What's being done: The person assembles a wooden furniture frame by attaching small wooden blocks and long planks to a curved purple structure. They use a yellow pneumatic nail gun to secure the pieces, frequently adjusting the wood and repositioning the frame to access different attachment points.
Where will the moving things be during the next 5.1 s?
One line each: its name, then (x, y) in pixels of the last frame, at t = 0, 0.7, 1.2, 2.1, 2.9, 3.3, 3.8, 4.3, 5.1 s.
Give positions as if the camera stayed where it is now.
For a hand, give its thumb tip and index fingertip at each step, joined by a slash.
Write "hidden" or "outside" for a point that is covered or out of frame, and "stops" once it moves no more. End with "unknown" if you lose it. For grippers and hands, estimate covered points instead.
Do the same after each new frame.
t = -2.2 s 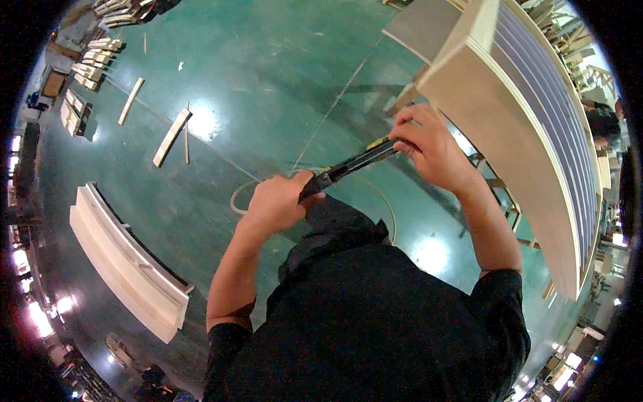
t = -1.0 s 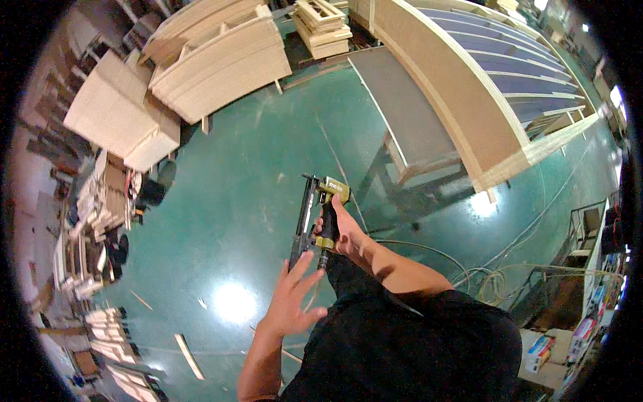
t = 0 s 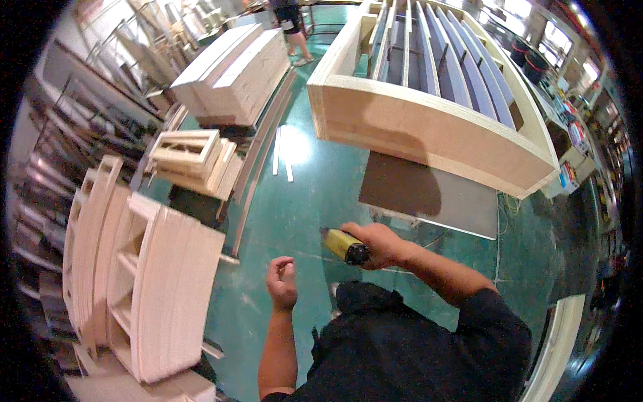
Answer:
yellow pneumatic nail gun: (345, 245) (346, 197) (334, 104) (331, 99) (323, 207) (390, 319) hidden (595, 298) (547, 193)
left hand: (289, 264)/(289, 259) (301, 100)/(319, 77) (325, 94)/(351, 90) (319, 92)/(345, 94) (328, 89)/(362, 92) (373, 100)/(375, 98) (475, 269)/(476, 269) (529, 251)/(528, 250) (525, 138)/(522, 138)
right hand: (354, 260)/(344, 233) (330, 202)/(349, 203) (311, 105)/(347, 107) (306, 99)/(339, 101) (299, 199)/(327, 204) (384, 324)/(394, 324) unknown

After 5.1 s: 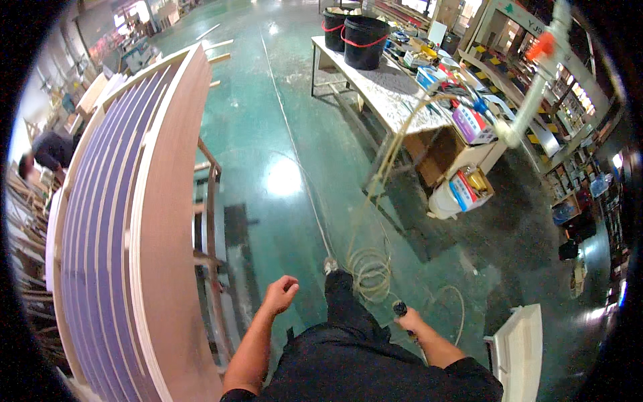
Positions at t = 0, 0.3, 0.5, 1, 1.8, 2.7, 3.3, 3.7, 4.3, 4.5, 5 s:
yellow pneumatic nail gun: (400, 310) (359, 200) (353, 149) (389, 122) (379, 100) (379, 100) (328, 83) (282, 116) (255, 134) (253, 139) (273, 142)
small plywood block: hidden hidden hidden hidden hidden (365, 31) (267, 53) (181, 65) (113, 174) stops
small plywood block: hidden hidden hidden hidden hidden (363, 29) (264, 59) (183, 126) (123, 241) (128, 248) (114, 165)
left hand: (297, 286)/(294, 282) (291, 231)/(289, 230) (273, 198)/(273, 198) (314, 61)/(315, 60) (357, 44)/(359, 47) (360, 29)/(367, 28) (263, 54)/(259, 60) (195, 118)/(163, 139) (119, 236)/(124, 250) (128, 243)/(132, 255) (115, 158)/(110, 174)
right hand: (394, 319)/(399, 311) (354, 210)/(358, 204) (349, 154)/(356, 149) (380, 124)/(386, 126) (375, 100)/(380, 100) (375, 99)/(381, 103) (329, 86)/(327, 85) (285, 118)/(285, 118) (258, 136)/(257, 141) (256, 141)/(258, 141) (274, 148)/(275, 147)

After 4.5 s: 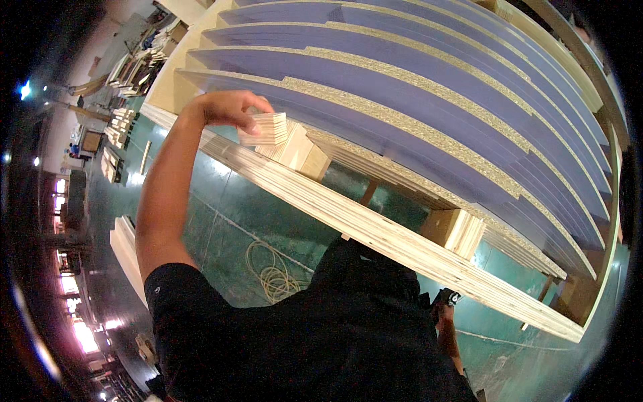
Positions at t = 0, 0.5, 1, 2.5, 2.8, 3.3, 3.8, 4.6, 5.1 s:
yellow pneumatic nail gun: (445, 299) (413, 319) (413, 326) (427, 325) (477, 351) (512, 289) (510, 266) (517, 278) (453, 290)
small plywood block: (263, 128) (363, 135) (474, 214) (478, 239) (493, 239) (485, 229) stops
left hand: (253, 136)/(274, 122) (347, 153)/(373, 112) (475, 209)/(475, 196) (475, 237)/(481, 240) (457, 253)/(512, 236) (426, 262)/(482, 226) (428, 259)/(479, 227) (429, 263)/(485, 225) (258, 182)/(292, 118)
right hand: (438, 301)/(438, 303) (406, 316)/(406, 316) (407, 323)/(409, 323) (422, 324)/(423, 325) (461, 363)/(472, 346) (509, 323)/(511, 273) (500, 305)/(512, 262) (514, 310)/(519, 278) (435, 326)/(457, 257)

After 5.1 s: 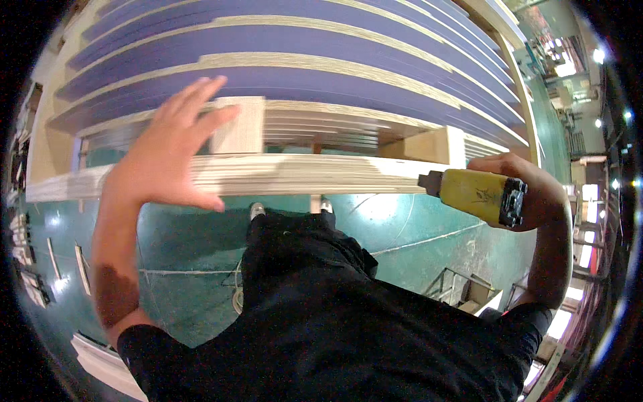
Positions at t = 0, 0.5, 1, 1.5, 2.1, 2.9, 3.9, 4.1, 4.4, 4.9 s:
yellow pneumatic nail gun: (477, 195) (291, 130) (327, 142) (279, 136) (293, 132) (428, 267) (484, 160) stops
small plywood block: (237, 126) (248, 119) (255, 129) (245, 116) (240, 119) (253, 124) stops
left hand: (215, 203)/(236, 102) (220, 198)/(245, 115) (212, 155)/(247, 117) (214, 197)/(245, 121) (215, 189)/(240, 121) (262, 133)/(277, 93) (422, 187)/(452, 145) (421, 189)/(456, 147) (423, 191)/(457, 147) (429, 192)/(446, 148)
right hand: (484, 226)/(463, 171) (305, 178)/(303, 130) (345, 195)/(328, 132) (291, 182)/(289, 137) (301, 180)/(303, 142) (443, 295)/(423, 259) (494, 189)/(486, 161) (495, 188)/(487, 161) (498, 189)/(489, 162) (493, 192)/(485, 165)

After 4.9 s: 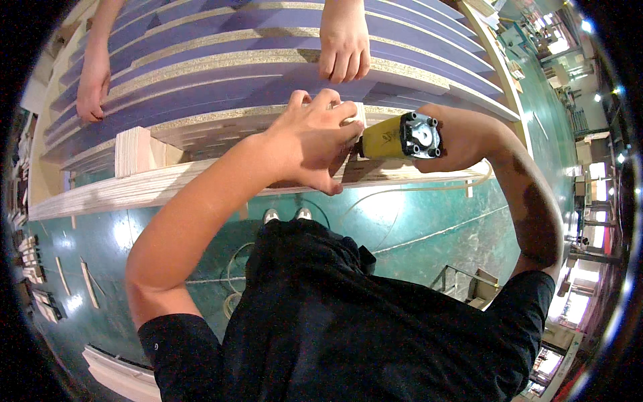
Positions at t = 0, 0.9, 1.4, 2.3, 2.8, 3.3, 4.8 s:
yellow pneumatic nail gun: (398, 137) (391, 327) (368, 375) hidden hidden hidden hidden
small plywood block: (351, 122) (335, 129) stops
long purple chipboard plank: hidden hidden hidden outside outside outside (243, 76)
left hand: (331, 186)/(353, 129) (237, 76)/(242, 53) (227, 136)/(206, 133) (206, 113)/(199, 83) (154, 166)/(150, 139) (150, 163)/(147, 148) (159, 102)/(154, 91)
right hand: (418, 174)/(406, 140) (381, 327)/(383, 325) (382, 350)/(381, 351) (441, 174)/(443, 166) (350, 136)/(348, 106) (396, 11)/outside (312, 82)/(319, 60)

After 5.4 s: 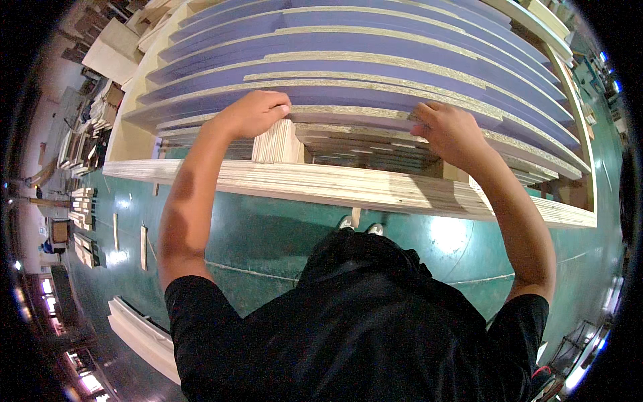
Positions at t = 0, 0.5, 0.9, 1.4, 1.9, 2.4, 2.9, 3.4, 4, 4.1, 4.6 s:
long purple chipboard plank: (352, 116) (349, 120) (348, 121) (362, 130) (370, 129) (371, 130) (368, 141) (377, 132) stops
long purple chipboard plank: hidden hidden hidden hidden hidden hidden (387, 42) (387, 42) (383, 57) stops
left hand: (287, 109)/(284, 111) (290, 112)/(285, 113) (293, 121)/(284, 115) (285, 126)/(279, 118) (291, 132)/(287, 115) (281, 131)/(290, 117) (272, 137)/(277, 125) (294, 104)/(296, 82) (347, 65)/(350, 51) (350, 64)/(352, 52) (346, 68)/(353, 48)
right hand: (418, 128)/(425, 121) (416, 134)/(424, 127) (414, 135)/(422, 127) (417, 145)/(421, 127) (462, 152)/(469, 136) (478, 155)/(472, 146) (470, 158)/(466, 146) (485, 101)/(488, 77) (492, 86)/(490, 81) (491, 83)/(491, 80) (493, 91)/(488, 78)

